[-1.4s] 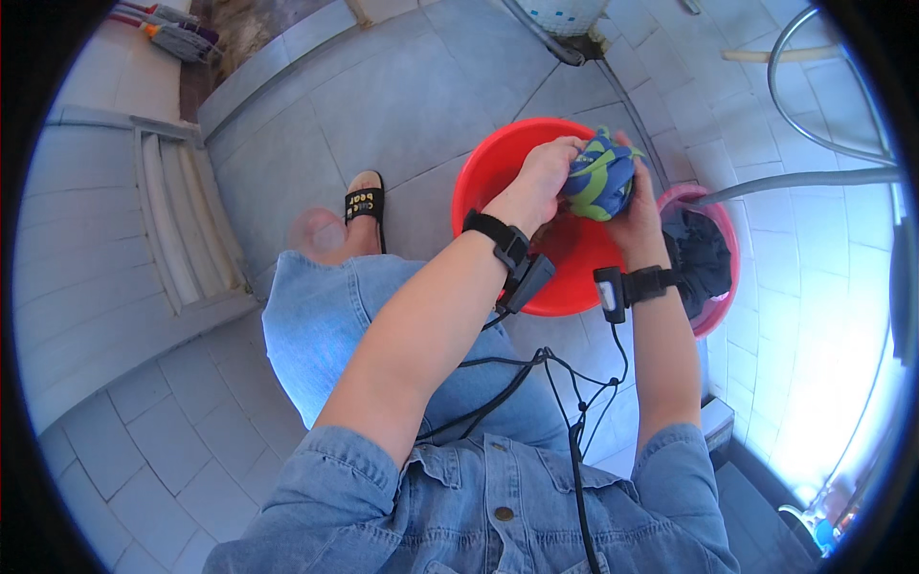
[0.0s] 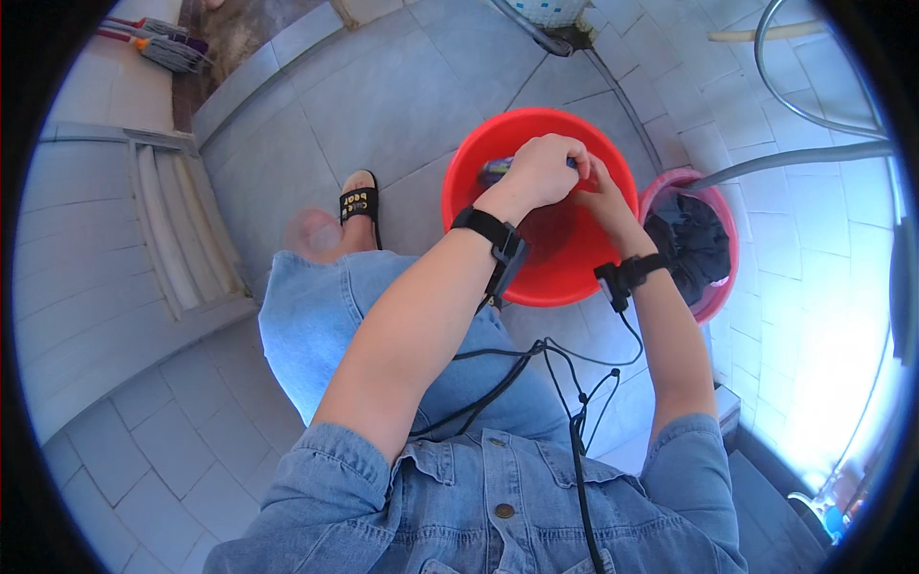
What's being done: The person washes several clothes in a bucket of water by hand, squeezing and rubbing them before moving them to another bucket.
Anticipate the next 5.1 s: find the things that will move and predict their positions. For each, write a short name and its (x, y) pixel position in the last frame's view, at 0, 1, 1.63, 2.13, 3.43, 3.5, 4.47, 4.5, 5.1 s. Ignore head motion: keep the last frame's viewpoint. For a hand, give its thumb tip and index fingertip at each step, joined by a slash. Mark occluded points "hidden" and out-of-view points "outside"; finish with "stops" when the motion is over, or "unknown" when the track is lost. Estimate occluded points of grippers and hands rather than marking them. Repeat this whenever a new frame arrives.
blue and green patterned garment: (553, 168) (569, 172) (573, 169) (579, 187) (594, 161) (595, 161) (569, 169) (569, 167) (588, 167)
left hand: (561, 171)/(573, 170) (533, 123)/(554, 140) (545, 125)/(571, 141) (587, 152)/(570, 156) (585, 136)/(591, 127) (585, 136)/(591, 130) (532, 109)/(573, 126) (532, 107)/(572, 124) (564, 107)/(584, 124)
right hand: (566, 186)/(567, 160) (585, 159)/(584, 143) (594, 155)/(588, 142) (588, 145)/(564, 152) (631, 187)/(590, 158) (636, 186)/(589, 151) (593, 183)/(608, 161) (597, 185)/(607, 163) (634, 169)/(595, 146)

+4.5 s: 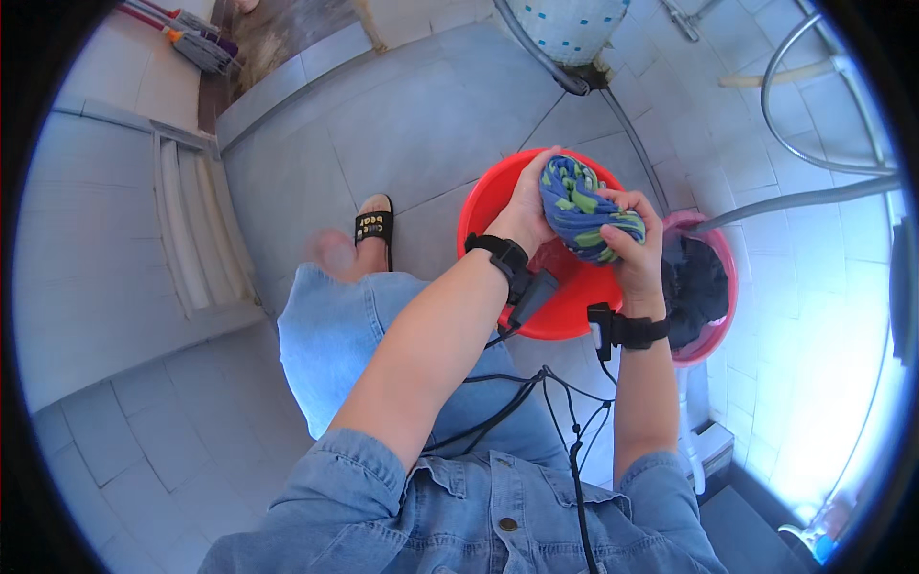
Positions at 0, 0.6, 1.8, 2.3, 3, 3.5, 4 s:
blue and green patterned garment: (583, 208) (599, 208) (599, 221) (616, 225) (597, 245) (700, 265) (691, 278)
left hand: (552, 147)/(588, 166) (583, 150)/(599, 167) (607, 193)/(602, 193) (615, 203)/(602, 194) (599, 224)/(589, 215) (509, 120)/(506, 124) (308, 70)/(319, 69)
right hand: (608, 227)/(618, 206) (642, 212)/(607, 187) (630, 199)/(599, 194) (642, 205)/(618, 194) (606, 212)/(586, 213) (729, 278)/(717, 261) (586, 327)/(580, 303)

